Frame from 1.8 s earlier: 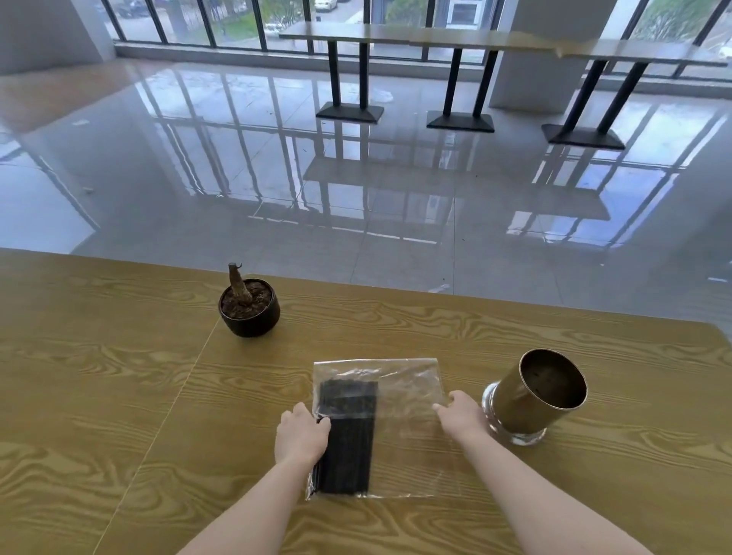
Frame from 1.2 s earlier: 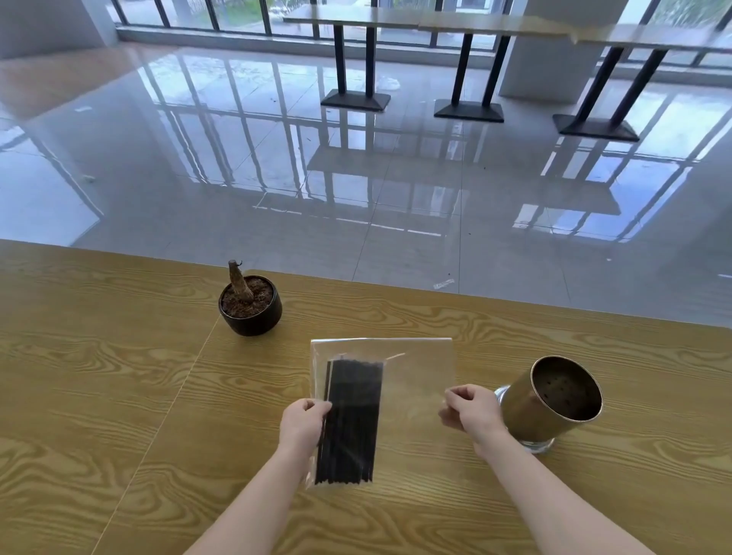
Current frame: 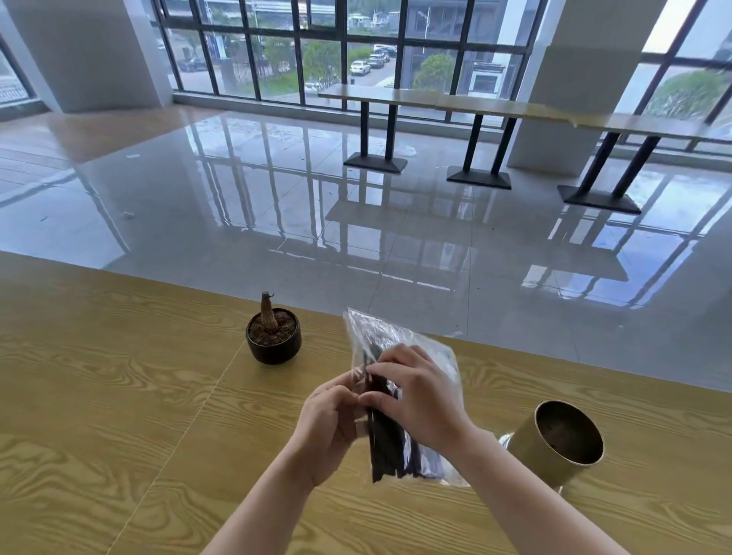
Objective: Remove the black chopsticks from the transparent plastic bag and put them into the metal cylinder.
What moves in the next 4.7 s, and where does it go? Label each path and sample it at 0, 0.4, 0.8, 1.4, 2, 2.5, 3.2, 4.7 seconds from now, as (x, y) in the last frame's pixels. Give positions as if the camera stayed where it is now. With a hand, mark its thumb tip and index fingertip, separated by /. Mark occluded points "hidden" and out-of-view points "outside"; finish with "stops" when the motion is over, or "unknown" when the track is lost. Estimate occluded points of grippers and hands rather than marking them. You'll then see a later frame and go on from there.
transparent plastic bag: (409, 400) (420, 394) (406, 398) (408, 404) (391, 400) (412, 392) (430, 376) (394, 365)
large bundle of black chopsticks: (395, 418) (395, 410) (387, 408) (389, 414) (375, 419) (374, 422) (421, 419) (384, 391)
left hand: (361, 400)/(385, 373) (393, 411)/(399, 363) (381, 404)/(377, 350) (380, 396)/(376, 356) (378, 407)/(374, 366) (359, 401)/(351, 367) (404, 334)/(408, 340) (352, 304)/(359, 315)
right hand: (360, 396)/(367, 370) (381, 362)/(380, 369) (413, 338)/(408, 340) (439, 319)/(432, 321) (429, 354)/(431, 332) (450, 327)/(452, 330) (452, 310)/(452, 323) (400, 406)/(408, 390)

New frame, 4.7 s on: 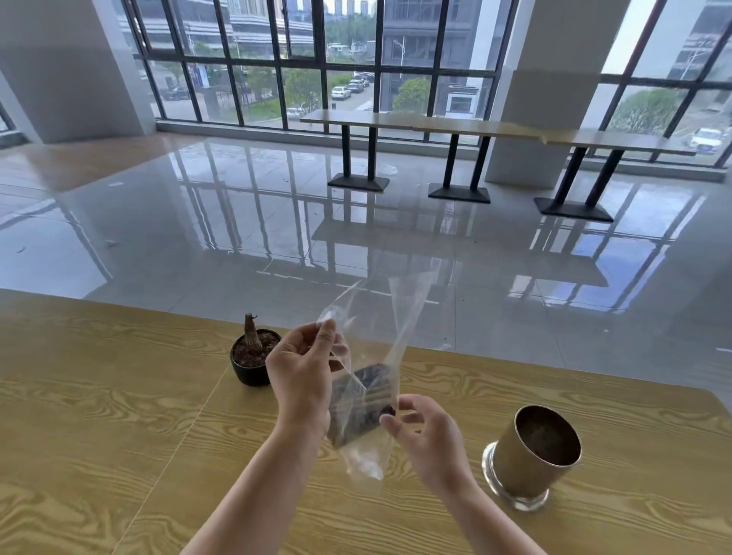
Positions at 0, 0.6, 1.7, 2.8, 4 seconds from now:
transparent plastic bag: (372, 378) (357, 381) (355, 336) (415, 312) (718, 431)
large bundle of black chopsticks: (363, 404) (390, 396) (374, 402) (463, 389) outside
left hand: (329, 321)/(336, 331) (293, 328)/(296, 337) (349, 360)/(364, 358) (415, 349)/(404, 339) (719, 495)/(724, 494)
right hand: (382, 419)/(389, 403) (411, 327)/(404, 332) (418, 299)/(415, 296) (538, 360)/(523, 365) outside

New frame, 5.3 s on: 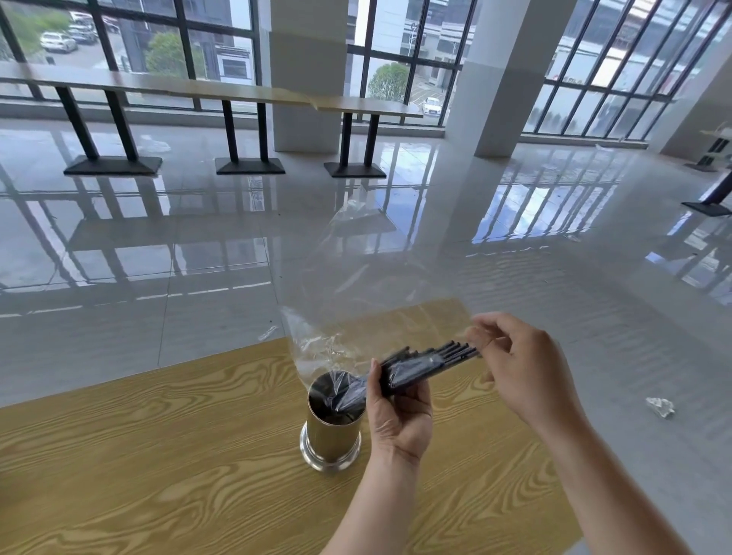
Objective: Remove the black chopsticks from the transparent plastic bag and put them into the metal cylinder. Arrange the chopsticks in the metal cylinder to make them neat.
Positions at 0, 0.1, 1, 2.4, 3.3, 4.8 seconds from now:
transparent plastic bag: (372, 315) (373, 310) (380, 289) (423, 261) (466, 249) (68, 543)
large bundle of black chopsticks: (409, 373) (411, 371) (346, 403) stops
left hand: (385, 359)/(405, 357) (383, 357)/(407, 356) (355, 366)/(397, 365) (397, 366)/(411, 368) (387, 321)/(386, 317) outside
right hand: (467, 325)/(469, 319) (470, 313)/(469, 311) (464, 267)/(457, 274) (534, 236)/(522, 249) (594, 263)/(595, 266) (194, 478)/(184, 458)

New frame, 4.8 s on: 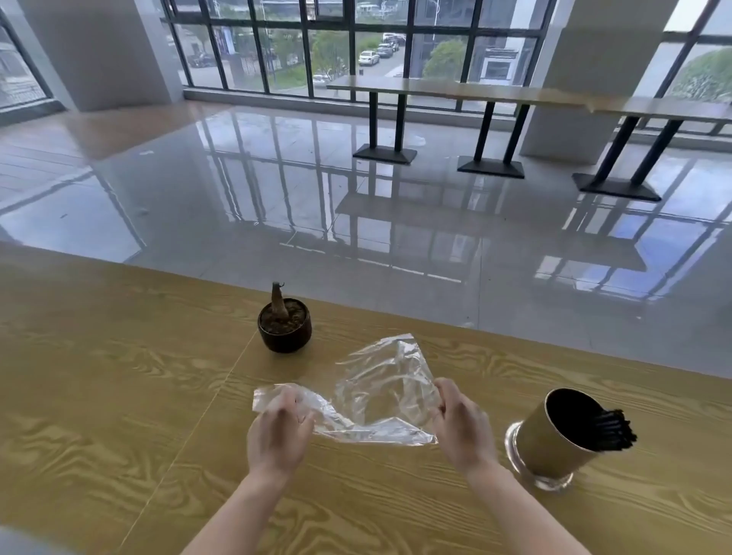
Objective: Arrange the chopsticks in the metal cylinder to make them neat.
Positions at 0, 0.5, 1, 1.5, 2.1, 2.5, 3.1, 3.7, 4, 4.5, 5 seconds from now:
transparent plastic bag: (364, 398) (352, 411) (339, 434) (333, 421) stops
large bundle of black chopsticks: (603, 429) (603, 429) (603, 429) (603, 429) (603, 429) (603, 429) (602, 419) (590, 416) (595, 400) stops
left hand: (312, 413)/(300, 406) (300, 430)/(284, 439) (286, 443)/(251, 468) (324, 464)/(286, 420) (422, 455)/(403, 408) (557, 463)/(532, 390) (611, 450)/(555, 378) (608, 453)/(572, 392) (595, 438)/(561, 388) (578, 390)/(577, 382) (577, 381)/(577, 378)
right hand: (437, 408)/(434, 388) (427, 433)/(420, 427) (422, 450)/(422, 442) (410, 462)/(412, 445) (503, 468)/(504, 453) (604, 461)/(642, 469) (581, 410)/(613, 387) (573, 387)/(577, 392) (572, 376)/(576, 356) (593, 392)/(600, 373) (587, 381)/(583, 366)

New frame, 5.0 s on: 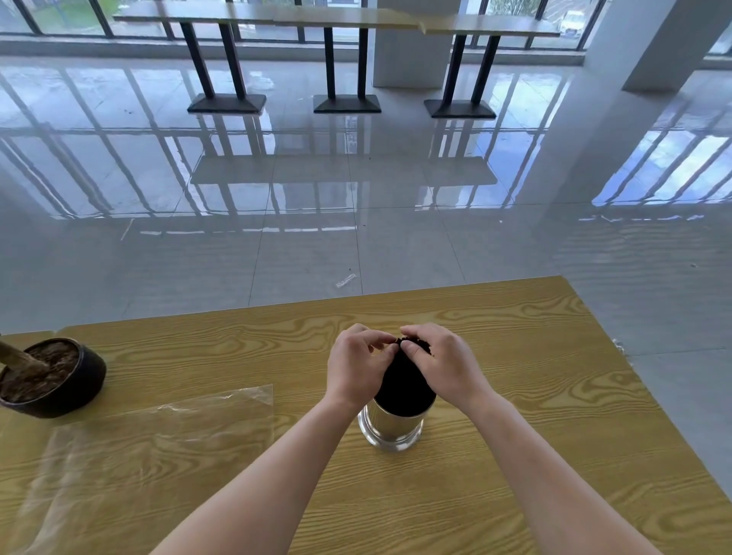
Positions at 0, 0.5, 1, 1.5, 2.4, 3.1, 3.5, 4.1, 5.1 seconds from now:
small bunch of black chopsticks: hidden hidden hidden hidden hidden (397, 334) (393, 331) (350, 300) (452, 363)
left hand: (396, 344)/(396, 340) (394, 350)/(393, 344) (392, 347)/(391, 343) (391, 350)/(393, 348) (395, 346)/(393, 344) (405, 303)/(404, 299) (398, 296)/(400, 286) (293, 279)/(286, 281) (413, 403)/(395, 373)
right hand: (405, 342)/(402, 325) (397, 337)/(394, 337) (397, 339)/(393, 336) (391, 343)/(390, 340) (405, 334)/(401, 337) (398, 285)/(400, 289) (404, 271)/(398, 272) (424, 323)/(427, 293) (470, 326)/(468, 328)

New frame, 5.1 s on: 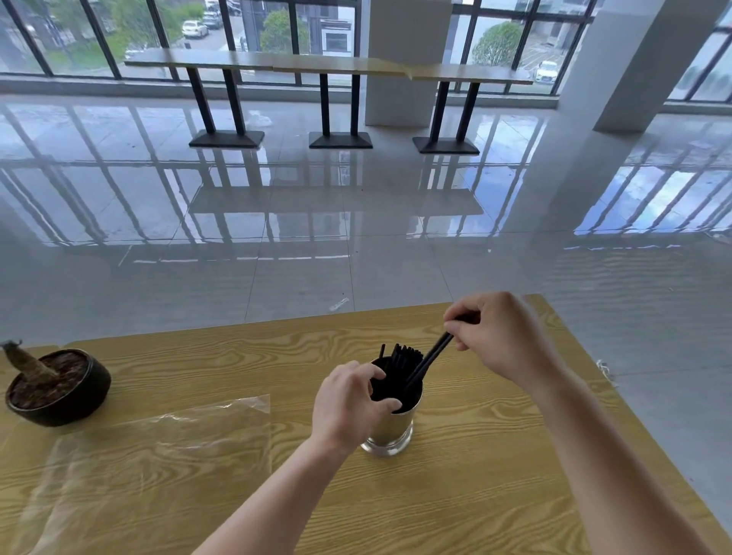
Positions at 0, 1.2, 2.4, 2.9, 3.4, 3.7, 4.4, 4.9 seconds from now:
pair of black chopsticks: hidden hidden (391, 342) (386, 335) (368, 303) (368, 315) (420, 344) (387, 366)
left hand: (401, 399)/(385, 373) (385, 345)/(385, 336) (388, 325)/(382, 321) (389, 294)/(385, 292) (316, 281)/(312, 280) (316, 311)/(312, 313) (379, 404)/(371, 362) (371, 394)/(370, 370)
right hand: (447, 324)/(445, 325) (425, 346)/(422, 341) (402, 300)/(403, 304) (383, 284)/(385, 278) (421, 322)/(413, 306) (437, 319)/(436, 310) (444, 308)/(438, 303) (390, 344)/(389, 346)

